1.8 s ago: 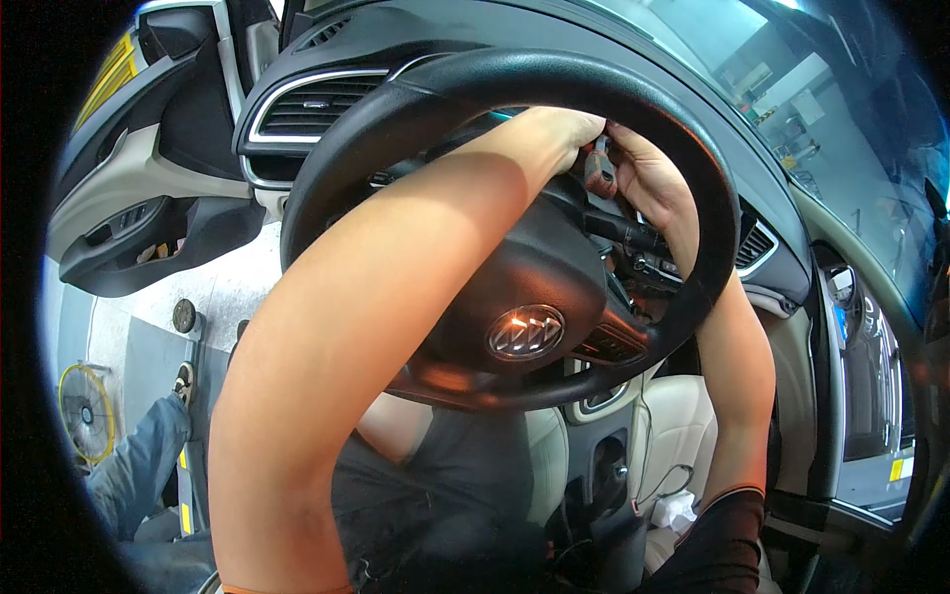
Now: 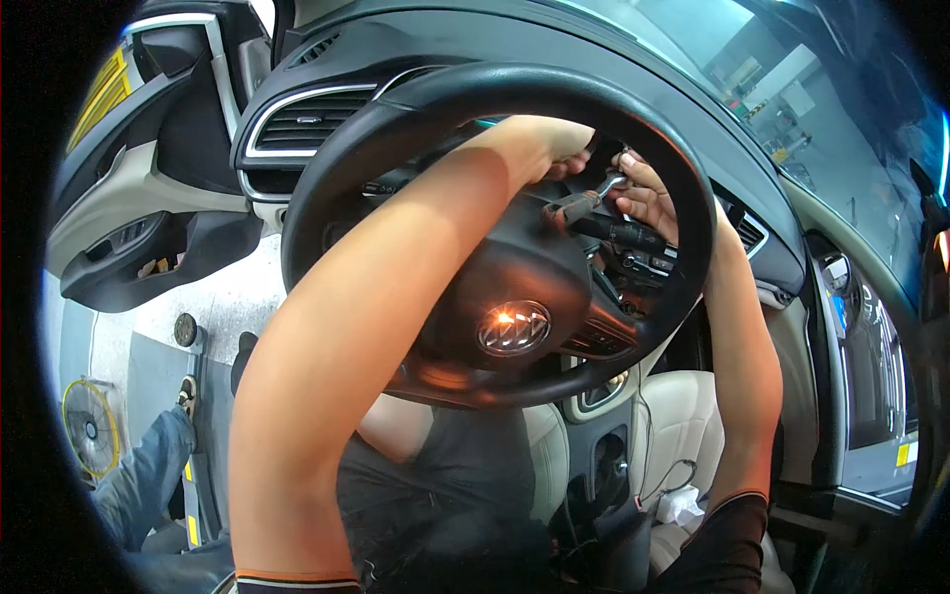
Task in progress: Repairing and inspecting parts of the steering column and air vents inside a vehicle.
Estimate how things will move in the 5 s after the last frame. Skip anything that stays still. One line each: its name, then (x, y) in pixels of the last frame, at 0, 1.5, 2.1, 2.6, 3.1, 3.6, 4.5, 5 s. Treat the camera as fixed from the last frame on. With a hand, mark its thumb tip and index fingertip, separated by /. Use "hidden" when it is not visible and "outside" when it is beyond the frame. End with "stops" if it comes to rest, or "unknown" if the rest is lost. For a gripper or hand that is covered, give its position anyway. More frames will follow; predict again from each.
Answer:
left hand: (589, 134)/(599, 147) (545, 450)/(546, 437) (328, 362)/(339, 347) (315, 187)/(316, 155) (315, 179)/(316, 158) (314, 184)/(306, 156) (434, 52)/(464, 12) (389, 92)/(404, 52)
right hand: (626, 159)/(618, 156) (597, 465)/(597, 461) (632, 415)/(632, 405) (538, 428)/(544, 415) (549, 424)/(556, 419) (532, 423)/(542, 412) (508, 451)/(536, 433) (491, 448)/(510, 433)

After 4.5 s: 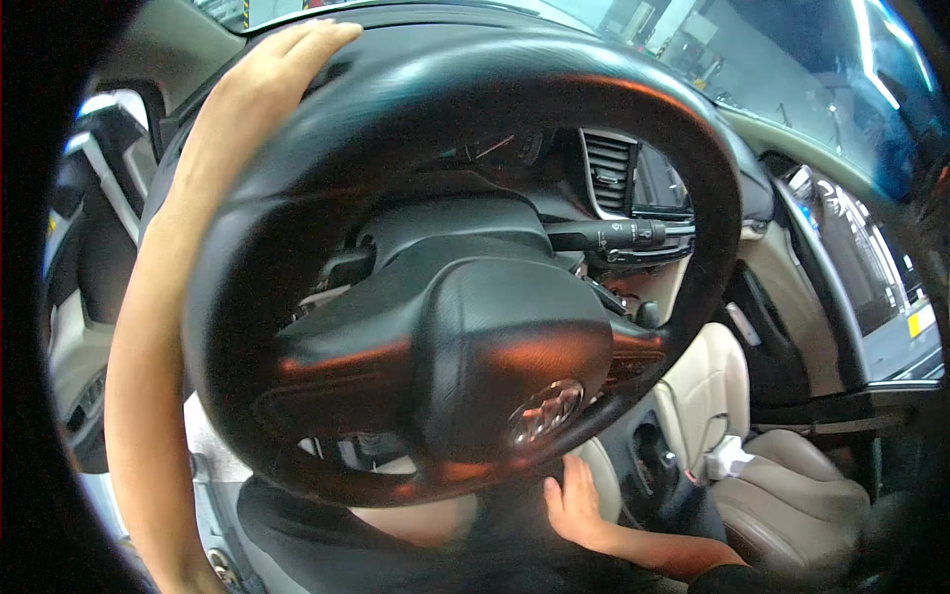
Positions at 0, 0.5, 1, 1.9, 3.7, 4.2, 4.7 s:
left hand: (319, 91)/(343, 28) (279, 158)/(284, 102) (145, 209)/(133, 184) (162, 276)/(160, 269) (300, 417)/(297, 405) (319, 425)/(328, 419) (326, 411)/(342, 412)
right hand: (545, 485)/(565, 455) (528, 488)/(540, 466) (506, 482)/(522, 456) (542, 194)/(566, 200) (593, 324)/(597, 303) (571, 397)/(572, 381) (350, 405)/(345, 390)

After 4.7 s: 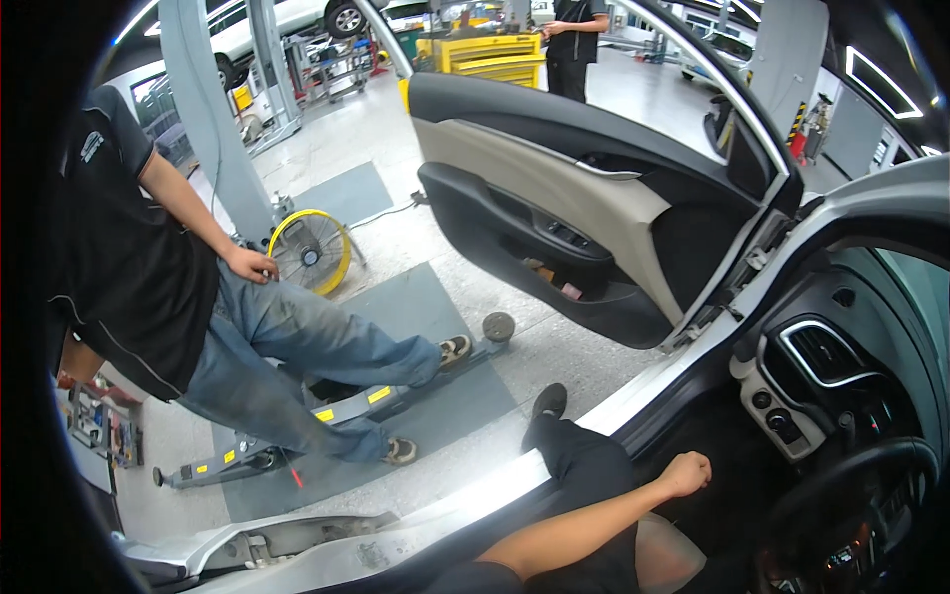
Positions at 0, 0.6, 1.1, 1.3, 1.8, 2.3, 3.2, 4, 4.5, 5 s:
left hand: (705, 469)/(705, 479) (693, 476)/(697, 483) (697, 475)/(699, 478) (709, 484)/(708, 485) (704, 480)/(702, 484) (696, 472)/(696, 476) (798, 363)/(787, 369) (794, 370)/(790, 369) (791, 378)/(788, 369) (814, 382)/(800, 360)
right hand: (682, 475)/(689, 466) (746, 581)/(761, 575) (744, 581)/(753, 575) outside/(741, 593) (743, 592)/(755, 585) (741, 593)/(745, 586) (874, 432)/(873, 428) (853, 388)/(838, 422) (853, 393)/(839, 424) (859, 387)/(849, 418)

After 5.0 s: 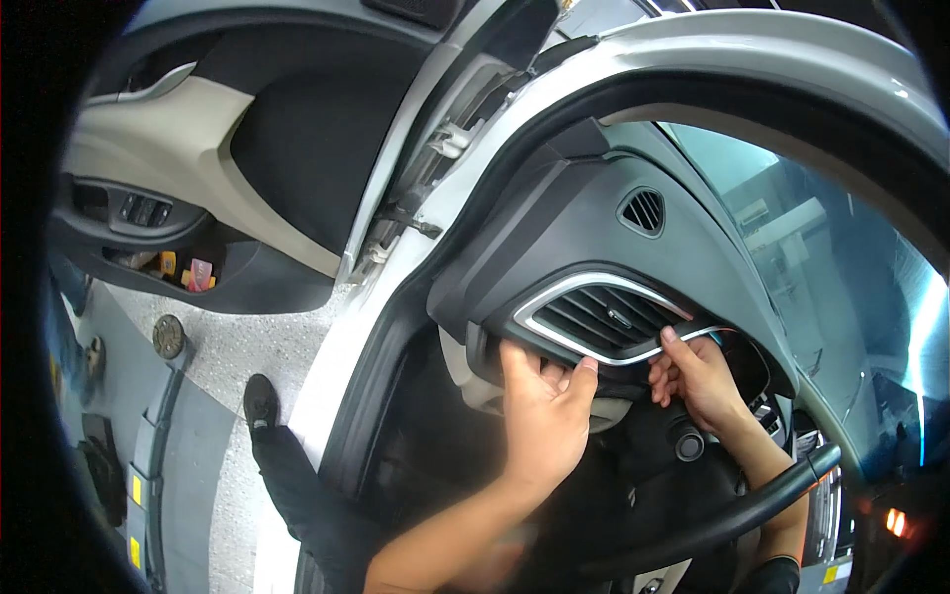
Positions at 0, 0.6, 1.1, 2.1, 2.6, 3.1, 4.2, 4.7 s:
left hand: (591, 361)/(552, 316) (643, 387)/(592, 333) (645, 396)/(588, 334) (592, 442)/(598, 430) (475, 497)/(467, 492) (485, 513)/(469, 500) (442, 472)/(441, 443) (658, 303)/(656, 284)
right hand: (669, 329)/(657, 368) (692, 317)/(674, 357) (694, 317)/(685, 361) (777, 495)/(782, 477) (675, 530)/(671, 524) (603, 525)/(633, 515) (628, 529)/(654, 515) (626, 545)/(642, 531)

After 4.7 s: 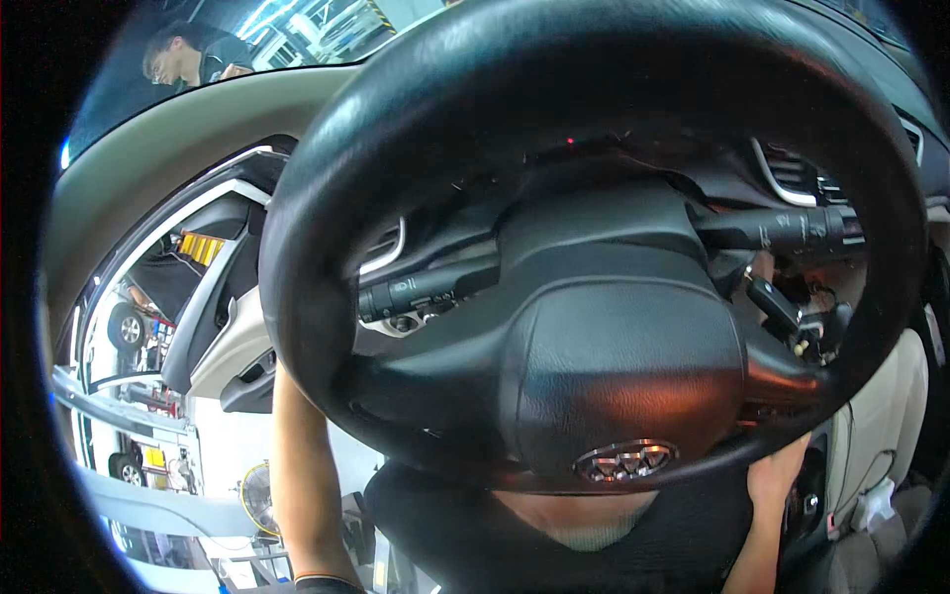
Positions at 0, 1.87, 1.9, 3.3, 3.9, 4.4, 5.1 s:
left hand: (333, 219)/(342, 202) (399, 221)/(386, 175) (404, 215)/(393, 171) (427, 173)/(442, 146) (475, 174)/(474, 137) (492, 147)/(488, 124) (151, 324)/(188, 310)
right hand: (772, 429)/(801, 400) (806, 475)/(816, 455) (770, 465)/(784, 439) (520, 143)/(508, 131) (509, 154)/(496, 129) (592, 131)/(576, 109) (692, 160)/(675, 105)

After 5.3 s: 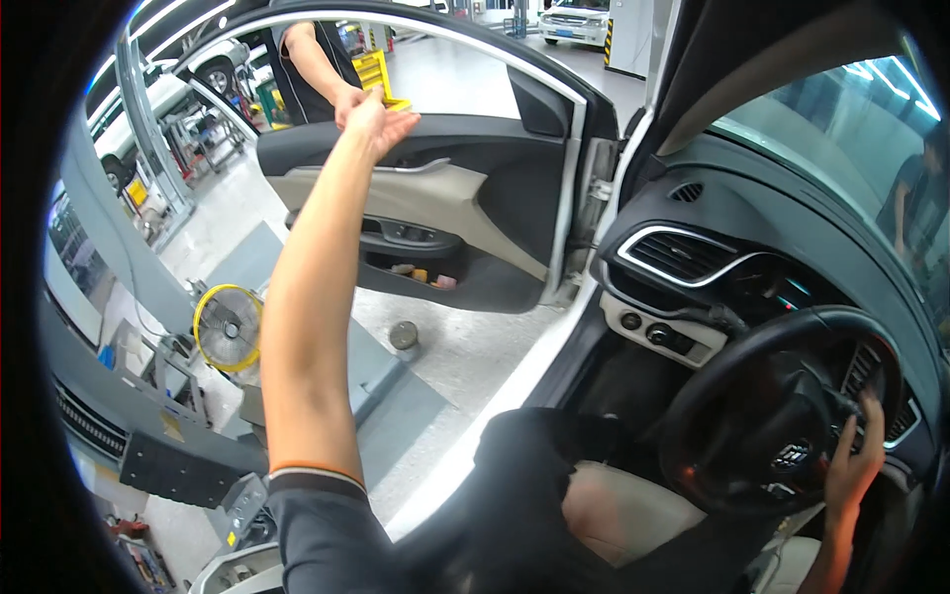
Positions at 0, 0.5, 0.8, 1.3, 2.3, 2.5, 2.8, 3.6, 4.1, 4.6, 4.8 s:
black plastic trim pry tool: (397, 101) (519, 334) (631, 512) (623, 517) (616, 534) (599, 528) hidden hidden hidden (602, 531) (597, 530)
left hand: (377, 86)/(399, 112) (461, 345)/(489, 369) (591, 522)/(579, 544) (610, 468)/(624, 474) (624, 504)/(622, 501) (620, 492)/(619, 487) (631, 509)/(638, 501) (623, 483)/(629, 479) (621, 486)/(622, 485) (629, 496)/(629, 493) (624, 502)/(622, 498)
right hand: (860, 422)/(868, 394) (842, 485)/(849, 461) (699, 564)/(709, 545) (631, 537)/(609, 540) (611, 551)/(598, 542) (599, 543)/(588, 534) (594, 555)/(587, 549) (591, 534)/(587, 535) (589, 537)/(590, 523) (596, 539)/(594, 528) (590, 540)/(588, 535)

